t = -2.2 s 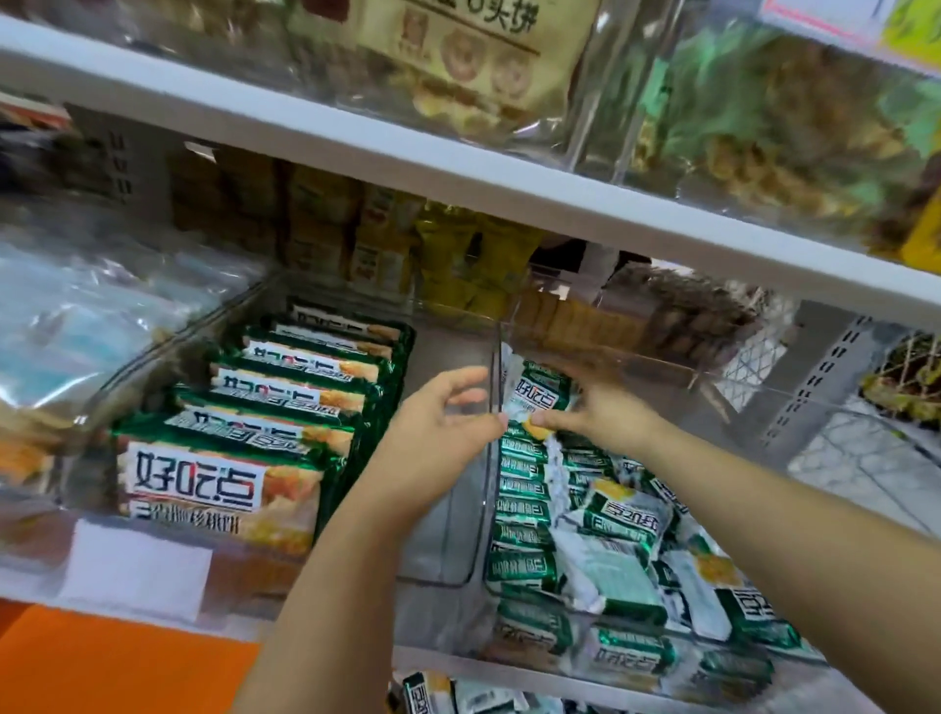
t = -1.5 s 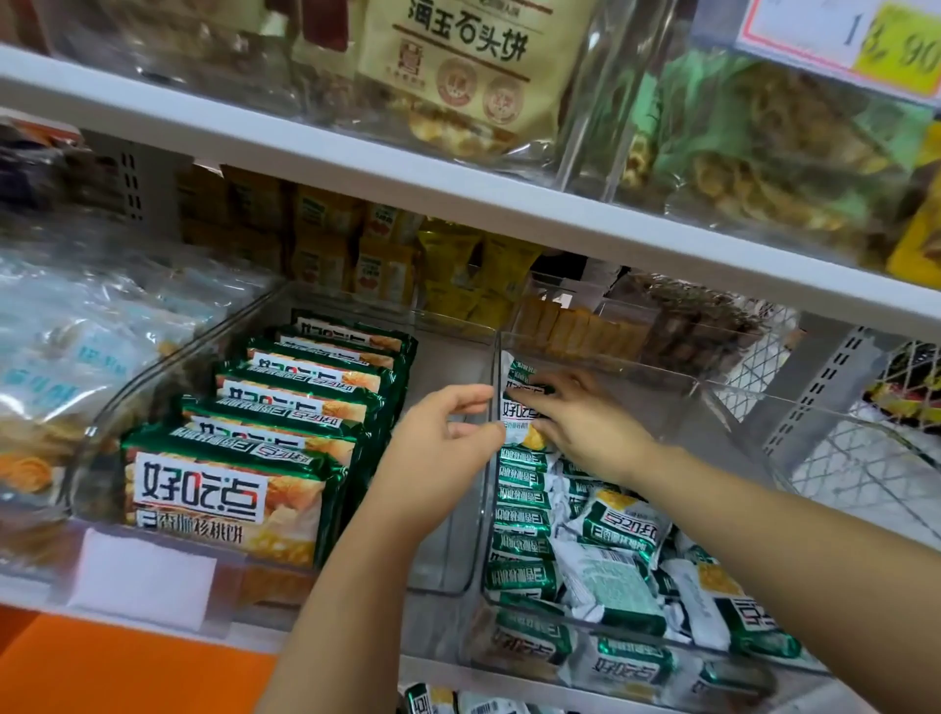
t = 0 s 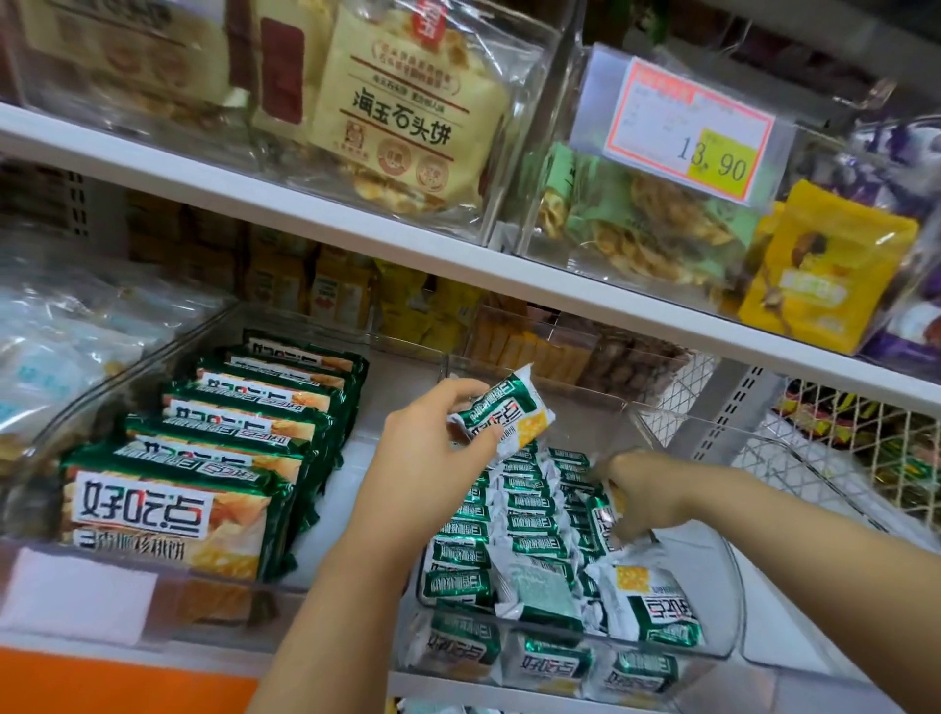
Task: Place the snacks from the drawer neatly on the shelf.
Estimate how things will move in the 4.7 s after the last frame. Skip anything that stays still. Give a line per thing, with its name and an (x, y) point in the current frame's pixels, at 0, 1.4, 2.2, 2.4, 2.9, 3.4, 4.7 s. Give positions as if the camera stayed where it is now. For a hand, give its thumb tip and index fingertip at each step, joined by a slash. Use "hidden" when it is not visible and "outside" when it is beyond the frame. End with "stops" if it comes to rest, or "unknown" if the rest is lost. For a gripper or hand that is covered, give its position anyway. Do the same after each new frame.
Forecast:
green and white biscuit packet: (504, 412) (530, 427) (468, 458) stops
green and white biscuit packet: (538, 590) (538, 590) (538, 590) (538, 590) (545, 584) (546, 548) (476, 492)
green and white biscuit packet: (650, 604) (650, 604) (650, 604) (650, 604) (641, 574) (697, 537) (552, 539)
left hand: (499, 420)/(498, 389) (503, 414)/(489, 368) (441, 410)/(463, 410) (529, 452)/(555, 458) (540, 607)/(539, 552) (547, 535)/(575, 510) (463, 469)/(452, 447)
right hand: (604, 530)/(580, 466) (530, 453)/(534, 397) (497, 454)/(491, 408) (609, 555)/(585, 539) (646, 596)/(612, 511) (710, 547)/(710, 472) (622, 543)/(629, 518)

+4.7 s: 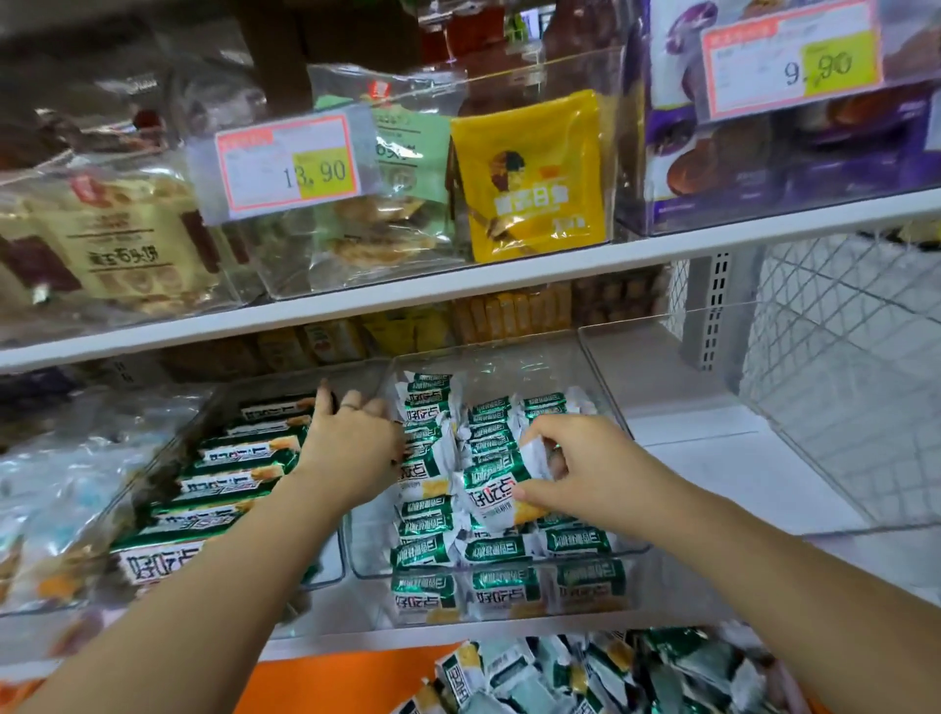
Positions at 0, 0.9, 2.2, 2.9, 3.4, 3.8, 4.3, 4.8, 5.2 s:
green and white biscuit packet: (423, 470) (407, 455) hidden hidden hidden hidden hidden hidden hidden
green and white biscuit packet: (504, 486) (404, 488) stops
left hand: (403, 455)/(396, 438) (358, 438)/(370, 430) outside outside outside outside/(549, 695) outside outside outside
right hand: (501, 480)/(521, 453) (402, 483)/(416, 414) outside/(649, 676) outside outside outside/(594, 671) outside outside outside

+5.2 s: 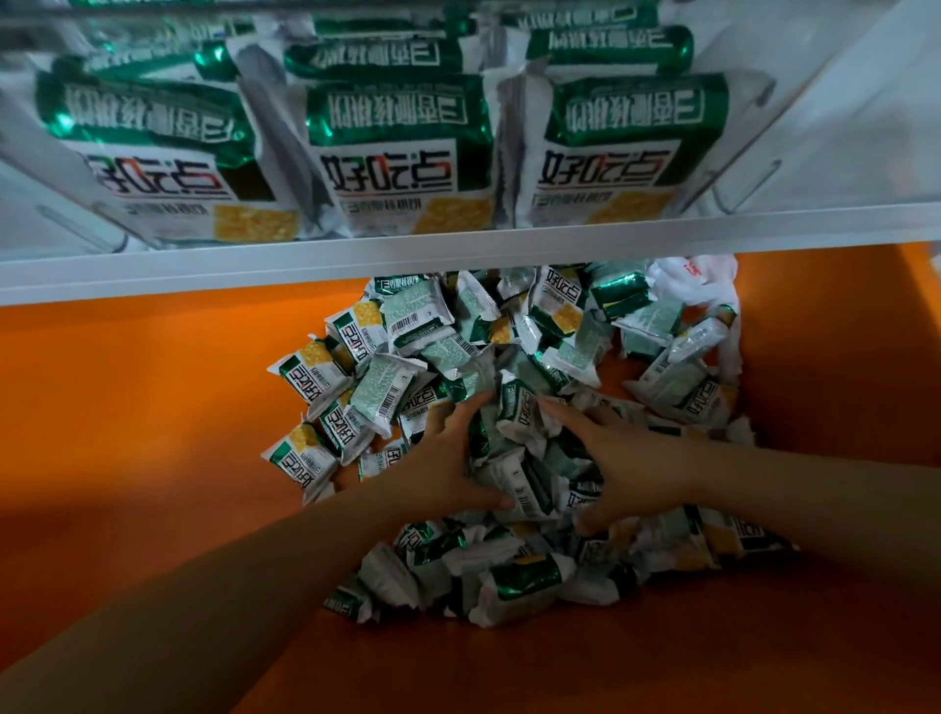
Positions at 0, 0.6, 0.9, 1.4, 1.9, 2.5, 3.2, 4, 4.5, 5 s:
bunch of green and white biscuit packets: (526, 449) (514, 447) (519, 431) (552, 432) hidden hidden hidden hidden hidden hidden
left hand: (512, 502)/(495, 386) (517, 488)/(496, 383) (512, 461)/(502, 371) (567, 479)/(533, 331) unknown
right hand: (579, 530)/(536, 393) (530, 502)/(493, 389) (530, 477)/(501, 374) (572, 478)/(533, 358) unknown

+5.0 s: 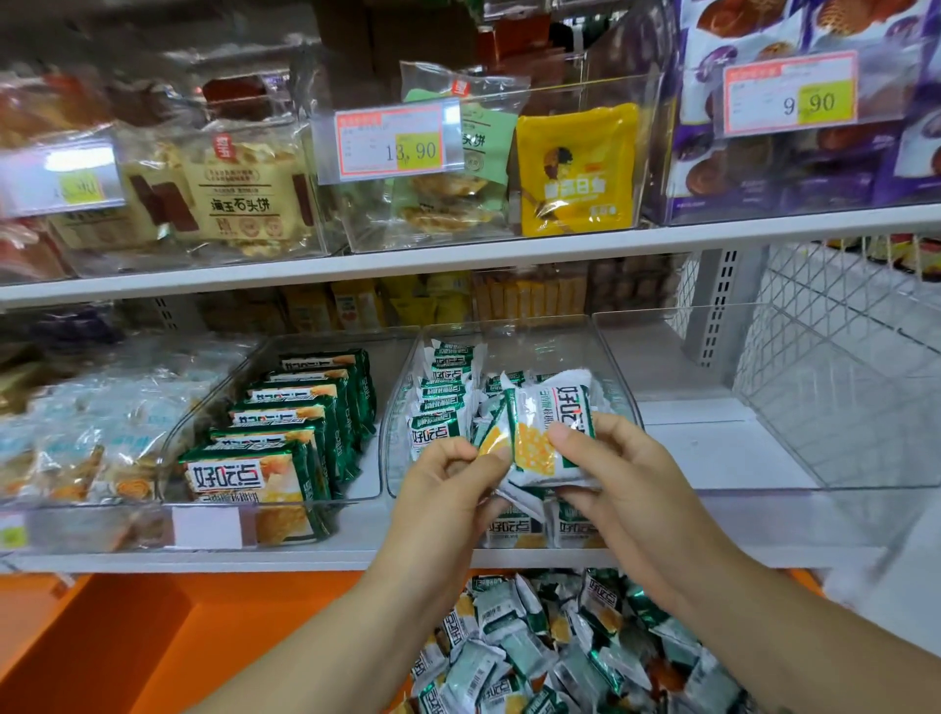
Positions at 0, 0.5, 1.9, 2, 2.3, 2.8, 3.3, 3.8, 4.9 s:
green and white biscuit packet: (497, 439) (505, 433) (428, 440) stops
green and white biscuit packet: (551, 430) (550, 437) (429, 471) (426, 474) (427, 473) (429, 472) (420, 471) (424, 454) (426, 460)
green and white biscuit packet: hidden hidden hidden hidden (545, 413) (542, 412) (441, 463) (410, 486) (417, 485)
left hand: (511, 455)/(486, 461) (563, 448)/(512, 427) (400, 460)/(420, 443) (397, 464)/(418, 452) (400, 470)/(418, 453) (401, 473)/(419, 454) (395, 472)/(417, 447) (400, 472)/(419, 445) (433, 472)/(414, 434)
right hand: (550, 437)/(548, 416) (528, 462)/(554, 396) (431, 471)/(412, 443) (426, 476)/(410, 447) (524, 386)/(522, 367) (545, 437)/(562, 400) (454, 471)/(430, 435) (430, 488)/(410, 467) (447, 476)/(448, 466)

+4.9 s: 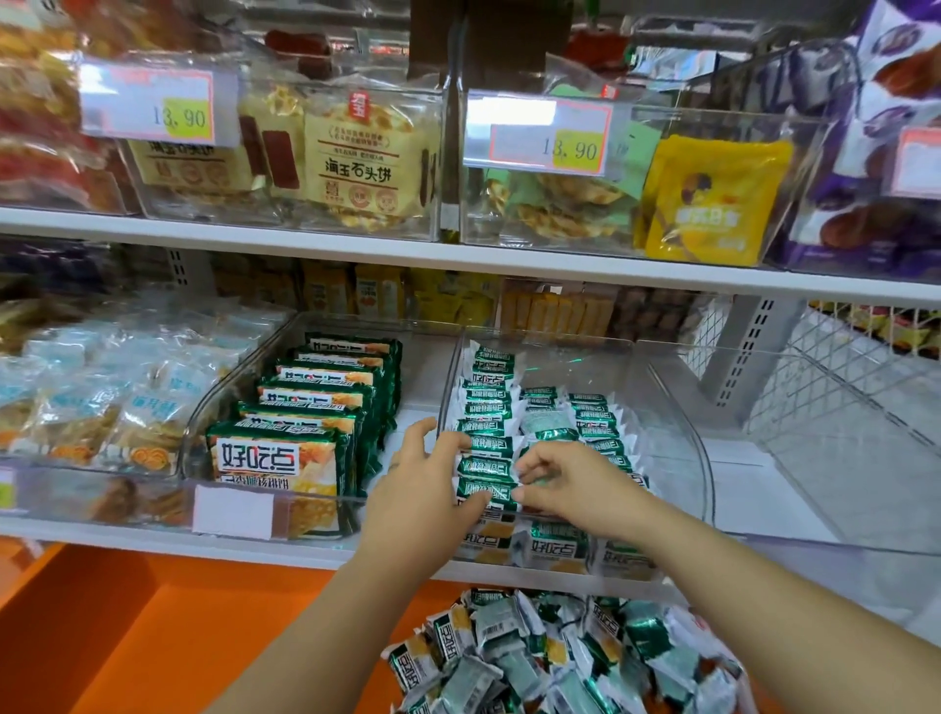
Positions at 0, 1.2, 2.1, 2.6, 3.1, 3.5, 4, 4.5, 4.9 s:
green and white biscuit packet: (550, 425) (528, 416) (522, 502) (554, 516) (555, 527) (588, 537) (511, 476) (500, 457) (563, 495)
green and white biscuit packet: (552, 471) (552, 471) (648, 486) (661, 511) (647, 553) (606, 577) (530, 513) (512, 491) (556, 526)
green and white biscuit packet: (629, 488) (629, 488) (629, 488) (629, 488) (629, 488) (629, 488) (625, 488) (655, 501) (630, 560)
left hand: (492, 482)/(470, 439) (519, 412)/(508, 363) (513, 449)/(500, 430) (580, 492)/(514, 466) (566, 519)/(559, 461) (635, 604)/(610, 484) (544, 510)/(522, 421) (536, 488)/(507, 408) (588, 508)/(574, 449)
right hand: (505, 488)/(506, 478) (576, 381)/(556, 381) (639, 514)/(640, 486) (645, 513)/(652, 499) (657, 577)/(647, 516) (620, 601)/(609, 540) (634, 505)/(620, 467) (640, 520)/(627, 464) (617, 587)/(621, 538)

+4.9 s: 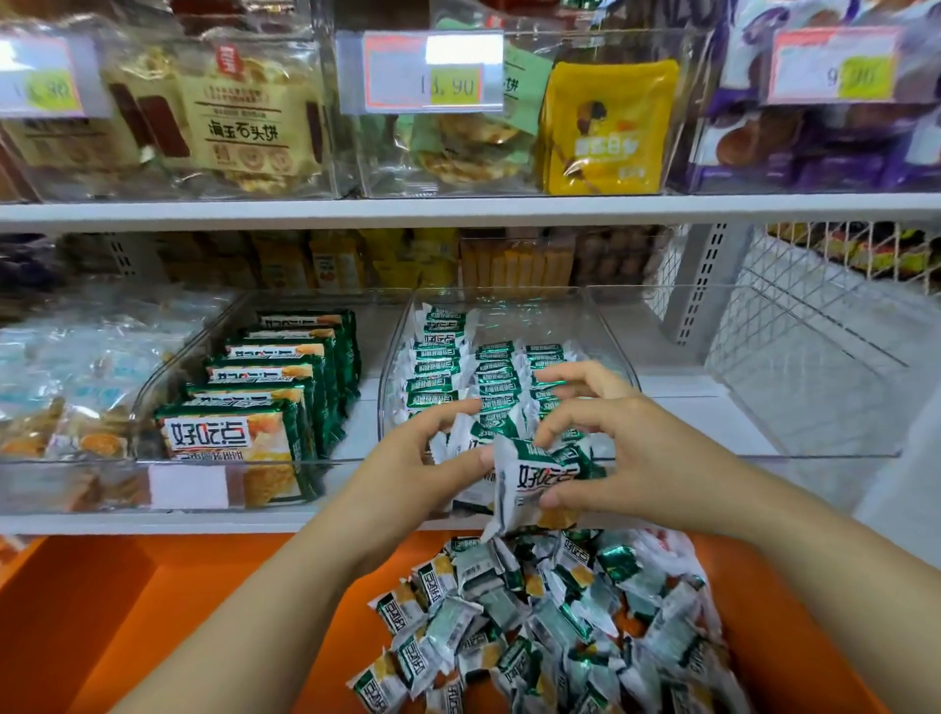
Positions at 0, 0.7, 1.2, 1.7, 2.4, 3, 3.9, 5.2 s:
green and white biscuit packet: (482, 434) (526, 434) (532, 320) (489, 317) stops
green and white biscuit packet: (478, 464) (529, 455) (528, 334) (490, 327) stops
green and white biscuit packet: (540, 484) (531, 496) (526, 358) (496, 344) (497, 343) (493, 337) (499, 346) (500, 345)
left hand: (501, 442)/(496, 391) (479, 406)/(477, 345) (431, 340)/(435, 313) (412, 316)/(411, 297) stops
right hand: (528, 510)/(530, 465) (515, 530)/(494, 408) (522, 372)/(517, 306) (488, 357)/(479, 308) (482, 342)/(483, 311) (478, 346)/(476, 315) (502, 354)/(493, 296) (493, 349)/(491, 332)

